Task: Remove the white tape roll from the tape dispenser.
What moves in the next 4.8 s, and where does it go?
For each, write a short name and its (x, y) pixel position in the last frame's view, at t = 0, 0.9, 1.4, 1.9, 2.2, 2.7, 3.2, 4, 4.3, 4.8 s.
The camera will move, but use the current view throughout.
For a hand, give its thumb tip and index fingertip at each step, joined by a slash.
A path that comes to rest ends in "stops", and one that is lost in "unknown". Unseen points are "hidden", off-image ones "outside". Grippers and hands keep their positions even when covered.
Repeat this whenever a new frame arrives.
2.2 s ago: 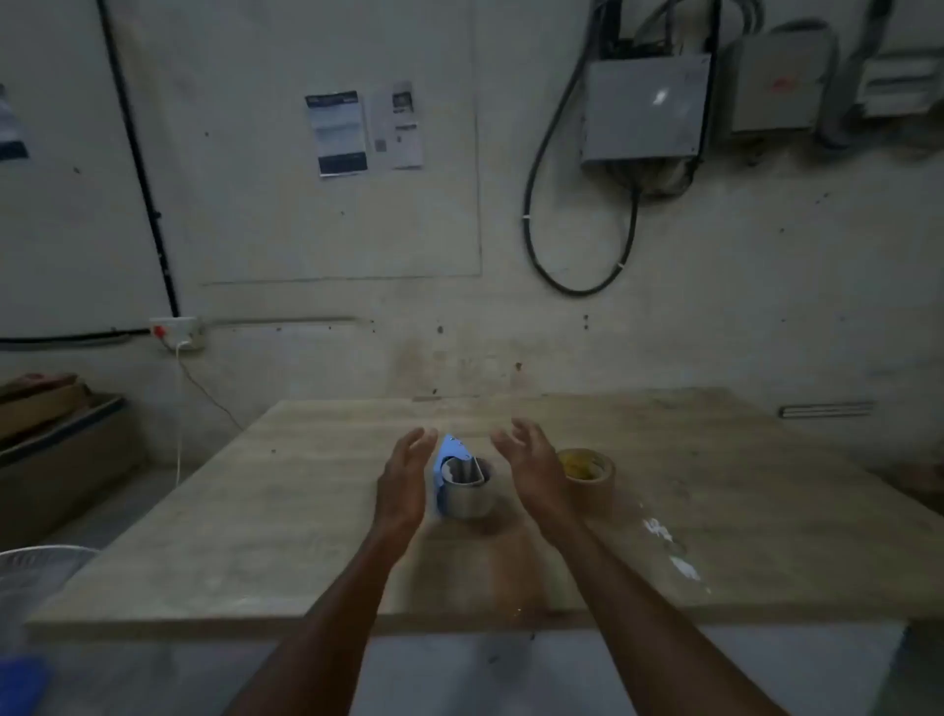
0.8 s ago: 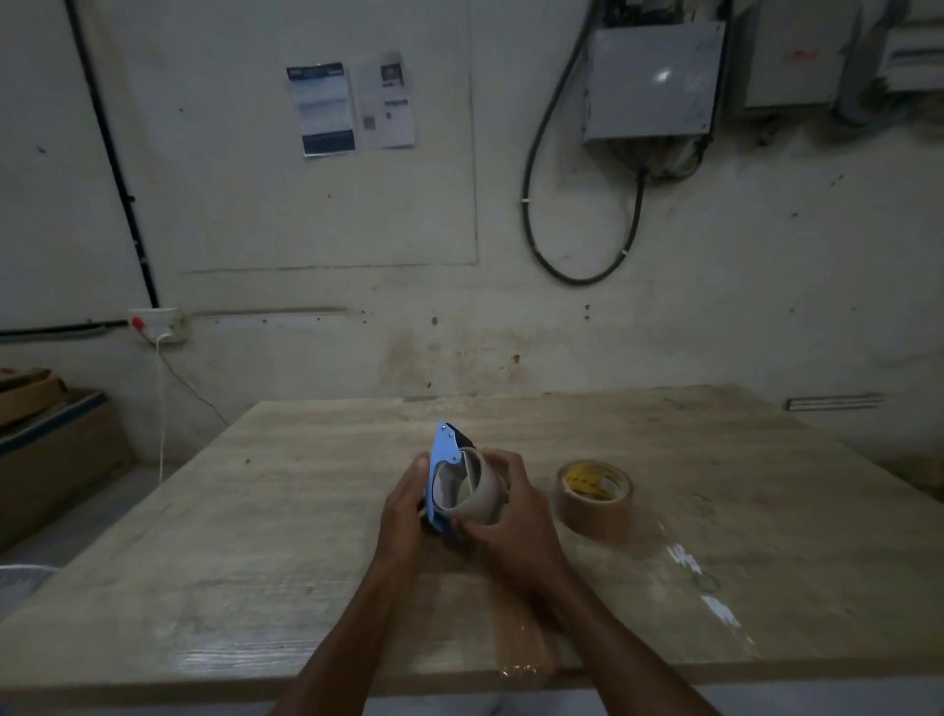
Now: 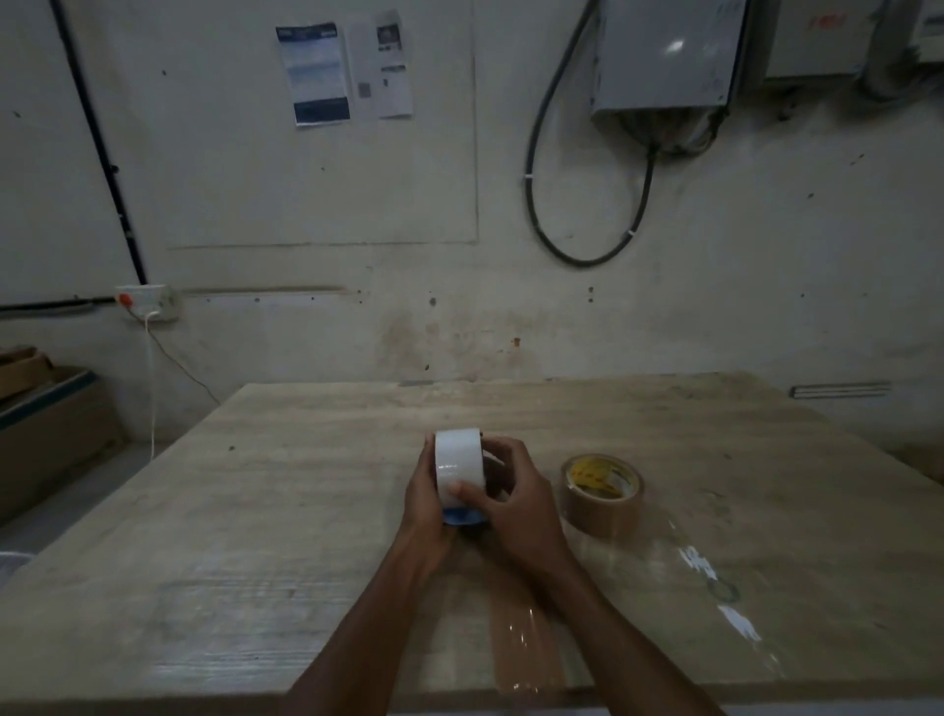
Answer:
blue tape dispenser: (462, 505) (463, 511) (461, 506) (465, 511) (460, 513) (459, 514) (460, 512) (443, 481) stops
white tape roll: (460, 466) (464, 461) (457, 456) (464, 460) (458, 463) (456, 465) (457, 465) (496, 453) (506, 447) (528, 434)
left hand: (432, 447)/(470, 462) (438, 440)/(477, 455) (439, 444)/(474, 460) (445, 441)/(479, 451) (445, 446)/(474, 455) (444, 447)/(469, 452) (445, 447)/(483, 455) (416, 441)/(456, 446) stops
right hand: (449, 485)/(477, 438) (456, 452)/(457, 446) (450, 426)/(453, 437) (450, 475)/(477, 415) (449, 487)/(474, 419) (455, 486)/(480, 418) (461, 471)/(477, 425) (508, 445)/(506, 431) (524, 439)/(512, 435) (552, 433)/(535, 427)

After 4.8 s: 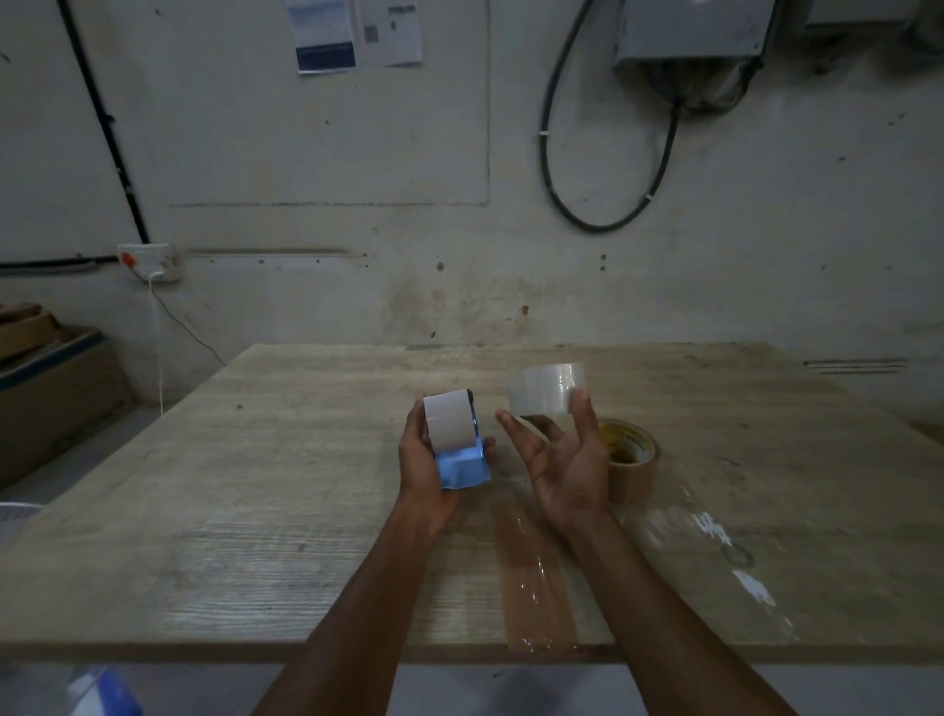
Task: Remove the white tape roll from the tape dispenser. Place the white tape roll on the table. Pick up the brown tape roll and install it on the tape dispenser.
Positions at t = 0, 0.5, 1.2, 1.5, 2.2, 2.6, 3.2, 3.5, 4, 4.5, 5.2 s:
blue tape dispenser: (457, 441) (461, 441) (465, 439) (467, 439) (466, 442) (469, 441) (465, 441) (470, 442) (471, 443) (469, 442) (489, 432)
white tape roll: (547, 393) (604, 338) (779, 360) (779, 380) (747, 403) (740, 415) (736, 422) stops
brown tape roll: (628, 461) (628, 461) (628, 461) (628, 461) (628, 461) (628, 461) (628, 461) (628, 461) (608, 453) (563, 386) (558, 397)
left hand: (432, 405)/(473, 412) (435, 399)/(475, 404) (443, 398)/(479, 404) (449, 395)/(479, 401) (448, 402)/(479, 402) (449, 403)/(480, 405) (441, 398)/(477, 404) (447, 399)/(480, 410) (449, 401)/(481, 411) (459, 396)/(487, 413) (471, 387)/(500, 398)
right hand: (568, 396)/(549, 390) (620, 349)/(600, 348) (757, 355)/(812, 369) (750, 390)/(818, 389) (706, 409)/(774, 388) (698, 416)/(770, 392) (712, 404)/(755, 381) (651, 400)/(662, 387) (576, 462)/(614, 422) (560, 395)/(568, 374) (563, 395)/(551, 389)

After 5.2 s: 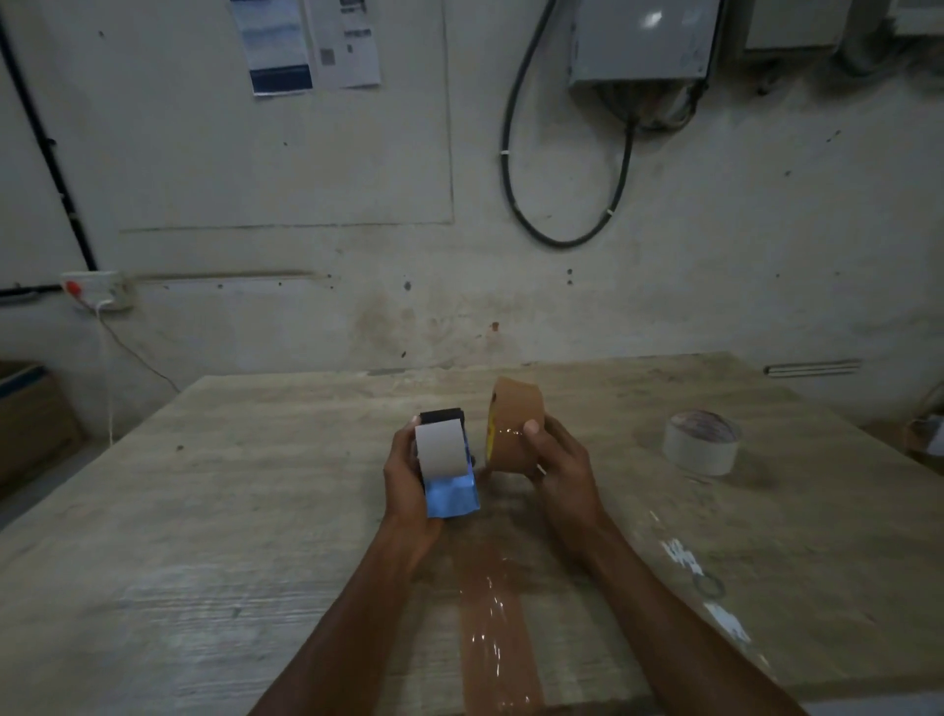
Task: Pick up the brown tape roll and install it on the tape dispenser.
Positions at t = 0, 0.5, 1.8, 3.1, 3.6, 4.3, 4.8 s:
blue tape dispenser: (447, 465) (450, 470) (445, 485) (431, 481) (431, 477) (445, 469) (452, 470)
brown tape roll: (515, 427) (499, 441) (466, 456) (458, 468) (457, 468) (474, 468) (482, 471)
left hand: (426, 418)/(458, 427) (432, 429)/(462, 438) (438, 420)/(455, 427) (415, 420)/(467, 438) (420, 420)/(469, 435) (463, 439)/(464, 424) (474, 441)/(467, 419)
right hand: (522, 423)/(512, 415) (514, 428)/(494, 428) (477, 457)/(485, 459) (463, 467)/(451, 464) (461, 469)/(451, 465) (497, 436)/(510, 431) (485, 422)/(482, 411)

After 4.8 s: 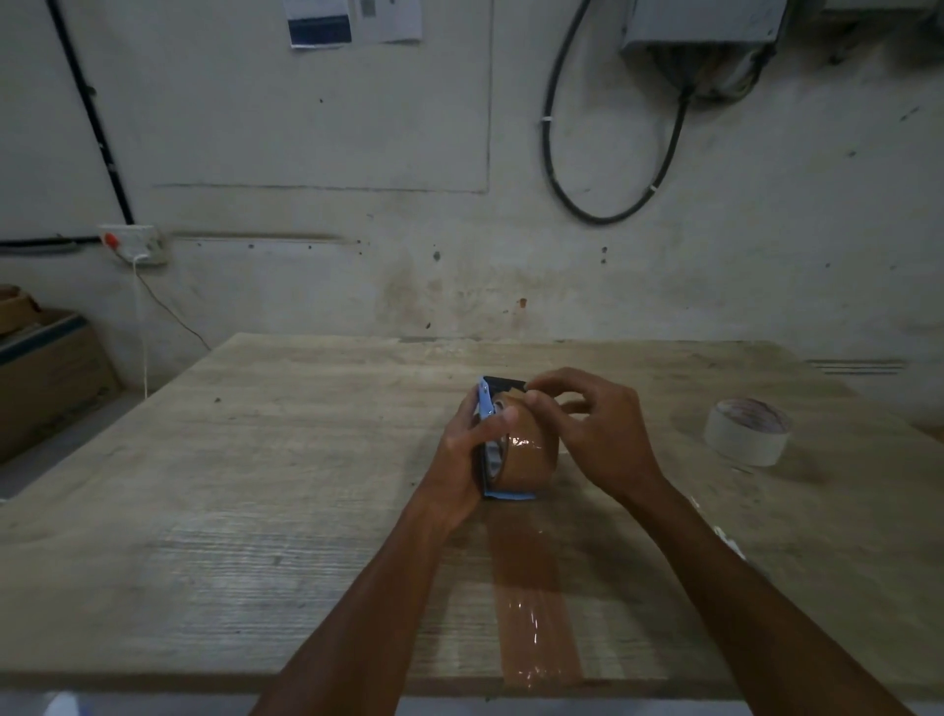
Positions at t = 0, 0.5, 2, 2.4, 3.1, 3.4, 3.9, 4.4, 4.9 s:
blue tape dispenser: (490, 440) (493, 442) (486, 438) (481, 418) (477, 432) (481, 424) (484, 415) stops
brown tape roll: (524, 443) (529, 458) (517, 477) (498, 478) (509, 476) stops
left hand: (517, 412)/(506, 390) (528, 403)/(517, 389) (522, 428)/(519, 417) (513, 425)/(522, 420) (521, 417)/(525, 417) (517, 420)/(517, 417) (517, 423)/(526, 415) (513, 418)/(516, 415) (514, 419)/(516, 419)
right hand: (530, 394)/(527, 382) (534, 399)/(532, 401) (530, 368)/(529, 381) (525, 370)/(523, 384) (509, 381)/(516, 399) (523, 397)/(527, 408) (527, 405)/(526, 418) (521, 388)/(517, 388) (514, 381)/(512, 384)

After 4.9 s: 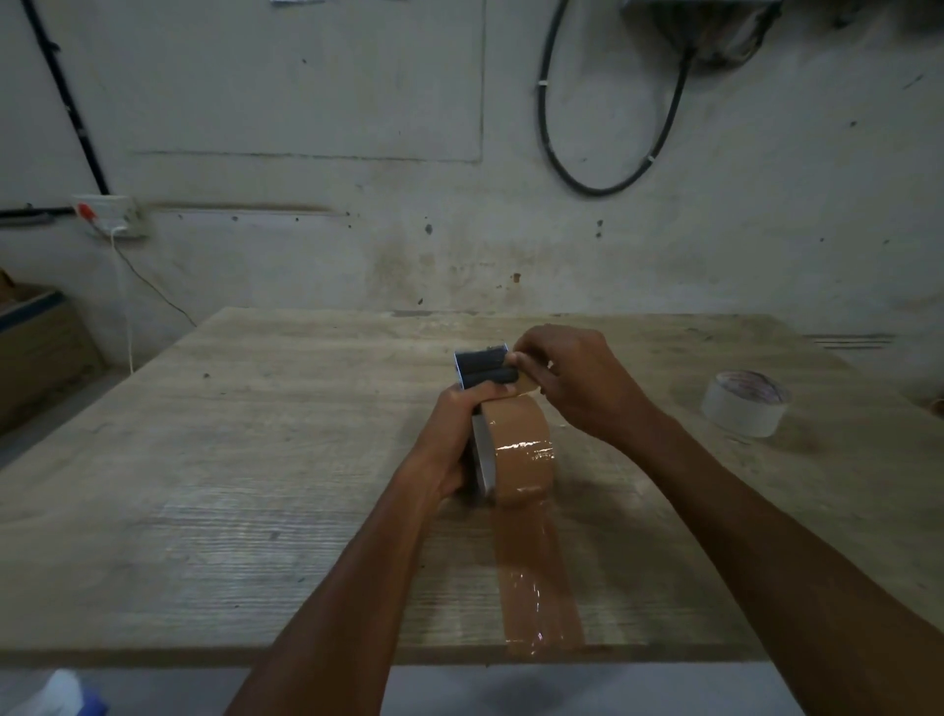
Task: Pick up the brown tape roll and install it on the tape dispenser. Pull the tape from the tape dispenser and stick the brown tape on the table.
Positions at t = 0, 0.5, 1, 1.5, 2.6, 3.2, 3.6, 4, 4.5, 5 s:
blue tape dispenser: (481, 388) (479, 394) (472, 395) (471, 394) (480, 413) (475, 425) (477, 430) (486, 398) (528, 397) (525, 420)
brown tape roll: (516, 447) (513, 449) (508, 450) (509, 452) (517, 458) (524, 456) (523, 450) (546, 419) (577, 405) (557, 437)
left hand: (514, 392)/(516, 392) (511, 388)/(499, 371) (517, 395)/(515, 389) (505, 391)/(507, 382) (533, 396)/(526, 394) (526, 378)/(523, 389) (511, 360)/(517, 384) (491, 366)/(512, 382) (450, 321)/(500, 337) (527, 326)/(529, 354)
right hand: (515, 353)/(512, 356) (505, 354)/(511, 354) (500, 369)/(501, 355) (503, 353)/(503, 357) (502, 335)/(492, 338) (510, 339)/(491, 337) (533, 361)/(529, 368) (474, 512)/(498, 445) (512, 440)/(527, 424) (513, 452)/(507, 429)

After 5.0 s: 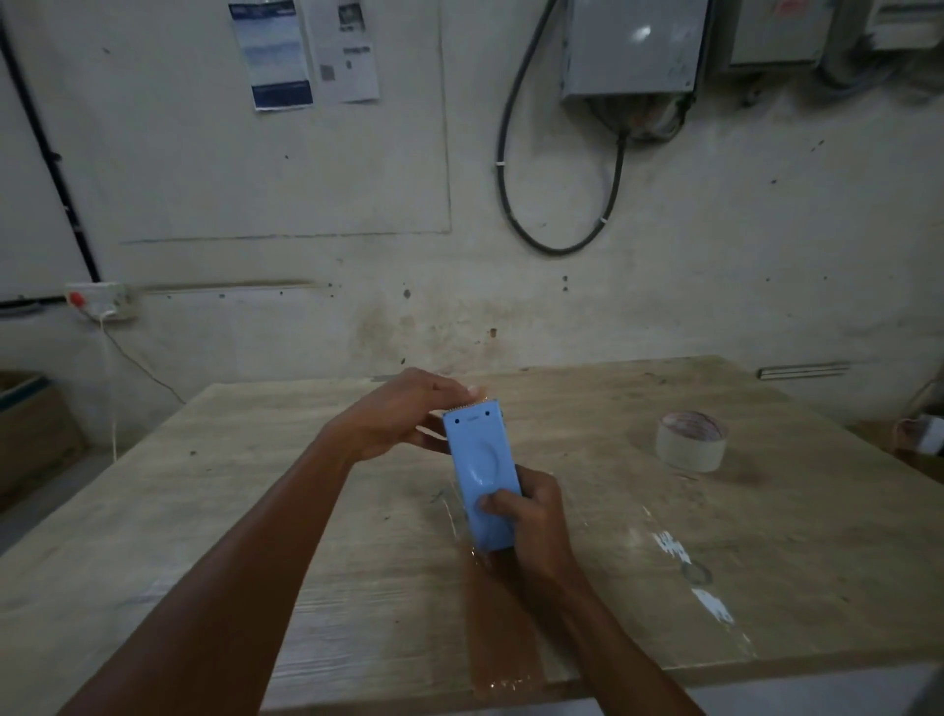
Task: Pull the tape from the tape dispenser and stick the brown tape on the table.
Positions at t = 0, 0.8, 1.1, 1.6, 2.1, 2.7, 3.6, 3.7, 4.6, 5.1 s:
blue tape dispenser: (484, 474) (494, 503) (520, 549) (591, 661) (543, 661) (527, 657) (518, 658) (516, 659) (516, 643) hidden
brown tape roll: (514, 488) (480, 549) (526, 637) outside outside outside outside outside outside hidden
left hand: (478, 390)/(483, 414) (456, 433)/(468, 437) (488, 443)/(480, 445) (547, 514)/(527, 512) (518, 530)/(492, 526) (507, 533)/(489, 520) (485, 519)/(466, 508) (496, 495)/(488, 491) (546, 531)/(553, 490) (542, 542)/(552, 488)
right hand: (473, 504)/(470, 483) (494, 460)/(501, 510) (511, 505)/(523, 559) (569, 601)/(582, 663) (531, 617)/(533, 654) (515, 617)/(517, 646) (503, 615)/(505, 649) (507, 618)/(506, 648) (502, 601)/(483, 609) unknown

